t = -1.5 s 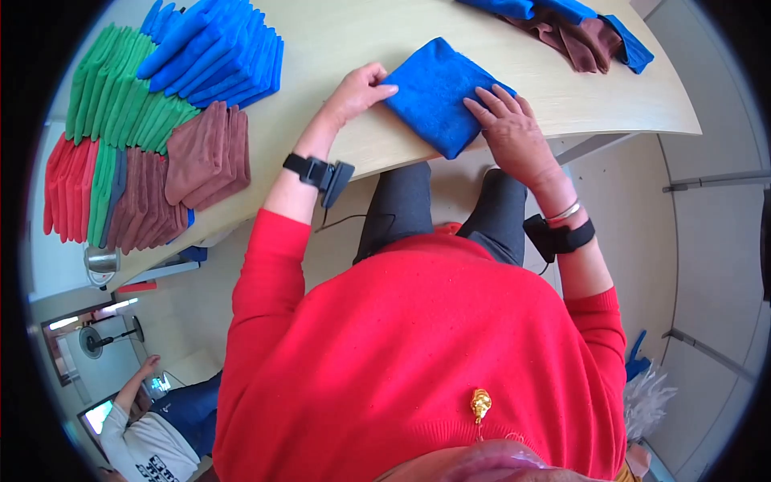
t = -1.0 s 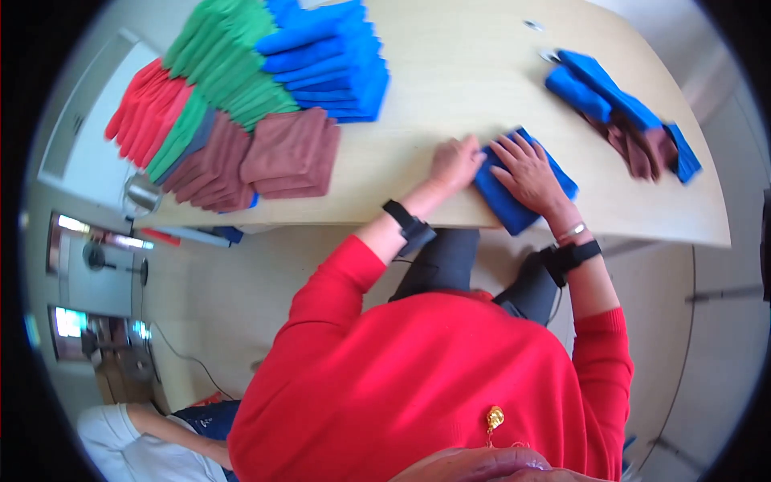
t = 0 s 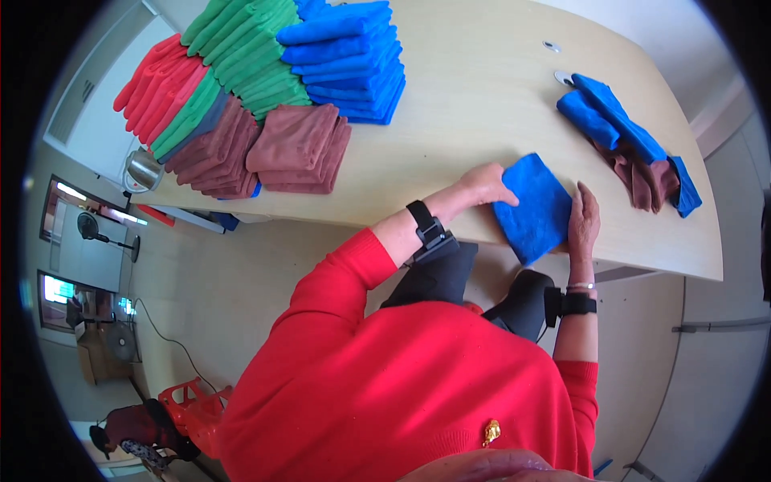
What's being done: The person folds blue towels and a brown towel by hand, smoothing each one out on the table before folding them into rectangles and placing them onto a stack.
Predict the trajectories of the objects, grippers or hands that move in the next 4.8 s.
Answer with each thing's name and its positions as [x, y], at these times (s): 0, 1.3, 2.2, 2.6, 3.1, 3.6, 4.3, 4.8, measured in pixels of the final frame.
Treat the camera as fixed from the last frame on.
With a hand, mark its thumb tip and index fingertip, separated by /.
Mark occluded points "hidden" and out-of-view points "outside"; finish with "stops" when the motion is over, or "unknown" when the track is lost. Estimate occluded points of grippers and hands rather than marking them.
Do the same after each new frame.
blue towel: [532, 207] [349, 16] [325, 19] [325, 19] [325, 19] [325, 19] hidden hidden
blue towel: [617, 117] [617, 117] [617, 117] [625, 126] [529, 152] [499, 167] [490, 187] [492, 188]
left hand: [513, 202]/[503, 181] [349, 14]/[349, 2] [574, 109]/[579, 98] [637, 150]/[638, 136] [477, 157]/[495, 159] [470, 235]/[481, 204] [452, 240]/[462, 227] [444, 228]/[452, 217]
right hand: [577, 195]/[580, 184] [572, 204]/[572, 197] [572, 207]/[573, 201] [567, 206]/[568, 201] [573, 201]/[573, 199] [517, 194]/[521, 170] [486, 164]/[486, 142] [463, 171]/[466, 145]

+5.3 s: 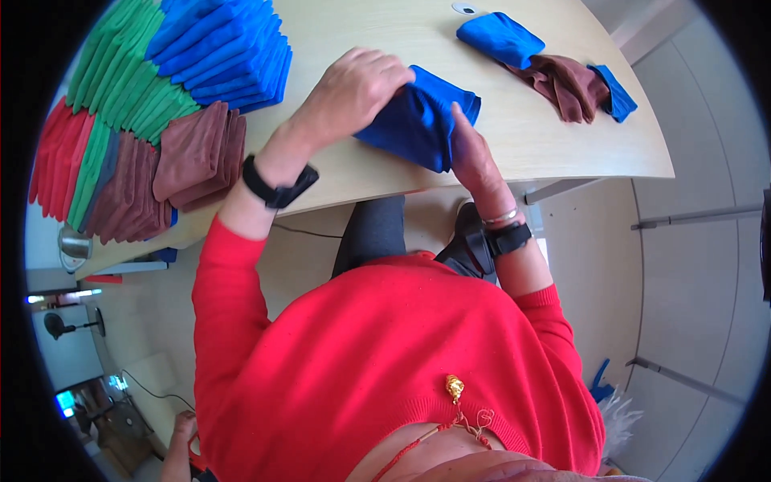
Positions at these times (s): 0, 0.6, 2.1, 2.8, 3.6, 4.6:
blue towel: [418, 119] [421, 117] [442, 123] [436, 134] [439, 133] [421, 148]
left hand: [398, 85]/[406, 77] [441, 84]/[446, 78] [429, 112]/[427, 86] [419, 133]/[413, 104] [437, 130]/[430, 100] [393, 163]/[354, 132]
right hand: [454, 101]/[422, 101] [438, 138]/[445, 125] [474, 114]/[494, 94] [427, 121]/[434, 94] [444, 132]/[452, 104] [448, 139]/[467, 116]

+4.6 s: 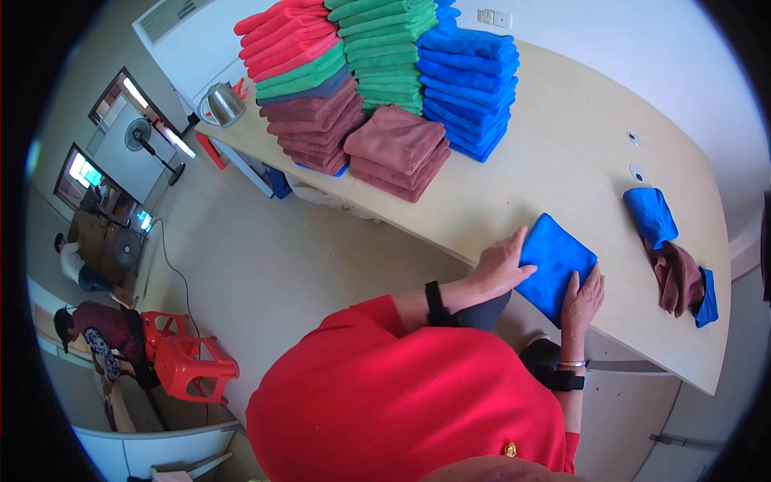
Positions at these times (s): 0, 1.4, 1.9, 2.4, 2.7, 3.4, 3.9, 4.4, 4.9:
blue towel: [554, 268] [460, 31] [456, 27] [468, 37] [448, 34] [448, 34] [448, 34] hidden hidden
blue towel: [651, 216] [651, 216] [651, 216] [651, 216] [651, 216] [645, 215] [558, 245] [548, 273] [600, 212]
left hand: [533, 265]/[522, 224] [438, 18]/[429, 16] [428, 10]/[436, 7] [486, 29]/[486, 23] [461, 20]/[464, 20] [634, 203]/[625, 193] [583, 234]/[599, 226] [543, 249]/[555, 244] [558, 196]/[557, 197]
right hand: [576, 273]/[598, 264] [558, 277]/[566, 262] stops

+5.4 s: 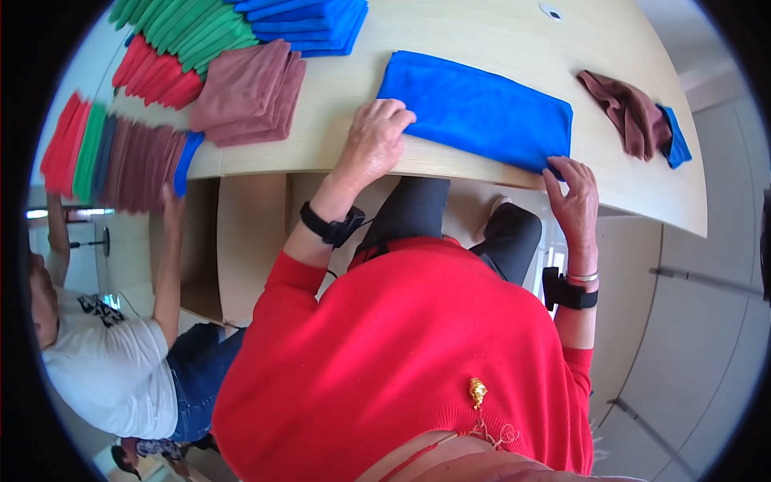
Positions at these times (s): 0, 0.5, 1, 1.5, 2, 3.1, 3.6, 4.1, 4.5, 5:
blue towel: [475, 111] [478, 117] [478, 113] [476, 114] [485, 118] [481, 118] [482, 116] [488, 116] [500, 113] [495, 110]
left hand: [404, 128]/[410, 120] [408, 70]/[411, 57] [413, 64]/[409, 58] [411, 58]/[404, 53] [446, 108]/[445, 84] [444, 124]/[442, 124] [378, 99]/[369, 98] [417, 95]/[403, 87] [436, 65]/[438, 56] [431, 44]/[432, 35]
right hand: [556, 176]/[557, 161] [477, 101]/[476, 78] [489, 88]/[487, 71] [551, 109]/[551, 101] [440, 114]/[452, 83] [470, 128]/[483, 101] [555, 156]/[573, 137] [476, 96]/[500, 73] [477, 96]/[495, 76] [468, 147]/[482, 119]

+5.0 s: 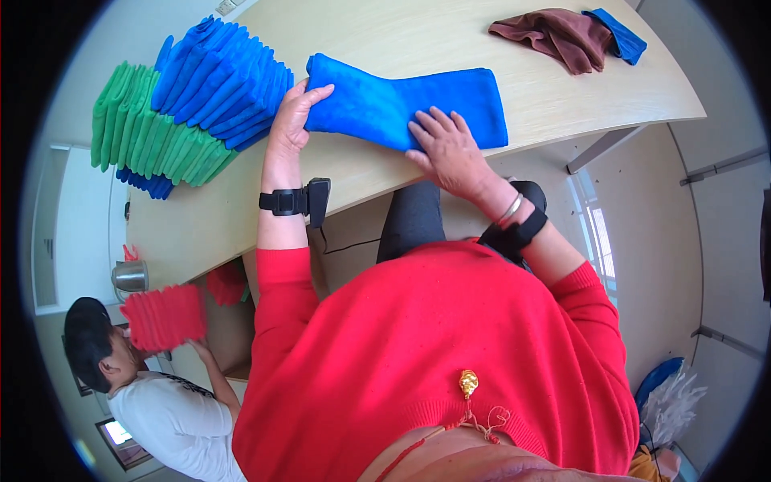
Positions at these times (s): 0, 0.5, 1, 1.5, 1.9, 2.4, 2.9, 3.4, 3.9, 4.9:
blue towel: [407, 108] [451, 105] [459, 105] [455, 109] [458, 107] [457, 110] [448, 104] [438, 105] [333, 47] [176, 75]
left hand: [331, 85]/[334, 76] [461, 92]/[445, 81] [495, 122]/[473, 102] [481, 148]/[484, 125] [455, 166]/[458, 131] [427, 137]/[423, 110] [448, 93]/[435, 69] [423, 93]/[398, 77] [314, 33]/[326, 32] [195, 78]/[214, 73]
right hand: [412, 151]/[414, 121] [414, 181]/[411, 149] [425, 178]/[419, 151] [447, 188]/[441, 173] [429, 103]/[441, 78] [477, 102]/[486, 78] [458, 95]/[464, 70] [471, 100]/[484, 80] [474, 100]/[482, 82] [469, 104]/[471, 89]

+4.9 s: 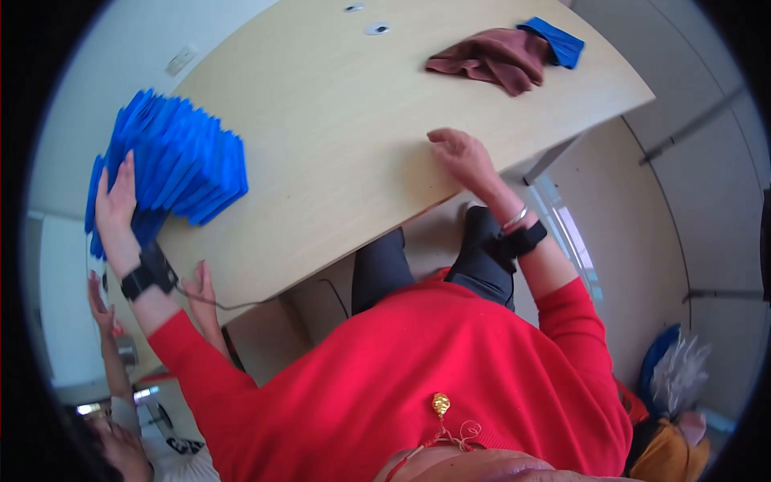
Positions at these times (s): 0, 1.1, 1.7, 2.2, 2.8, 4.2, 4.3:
brown towel: [496, 58] [464, 53] [410, 135] [417, 153] [411, 148] [427, 146] [423, 146]
left hand: [150, 149]/[170, 142] [477, 62]/[408, 19] [316, 137]/[323, 122] [396, 179]/[389, 155] [325, 179]/[316, 173] [355, 173]/[352, 161] [353, 172]/[349, 160]
right hand: [441, 146]/[440, 129] outside [462, 69]/[453, 66] [394, 175]/[387, 149] [455, 136]/[460, 107] [470, 139]/[470, 115] unknown

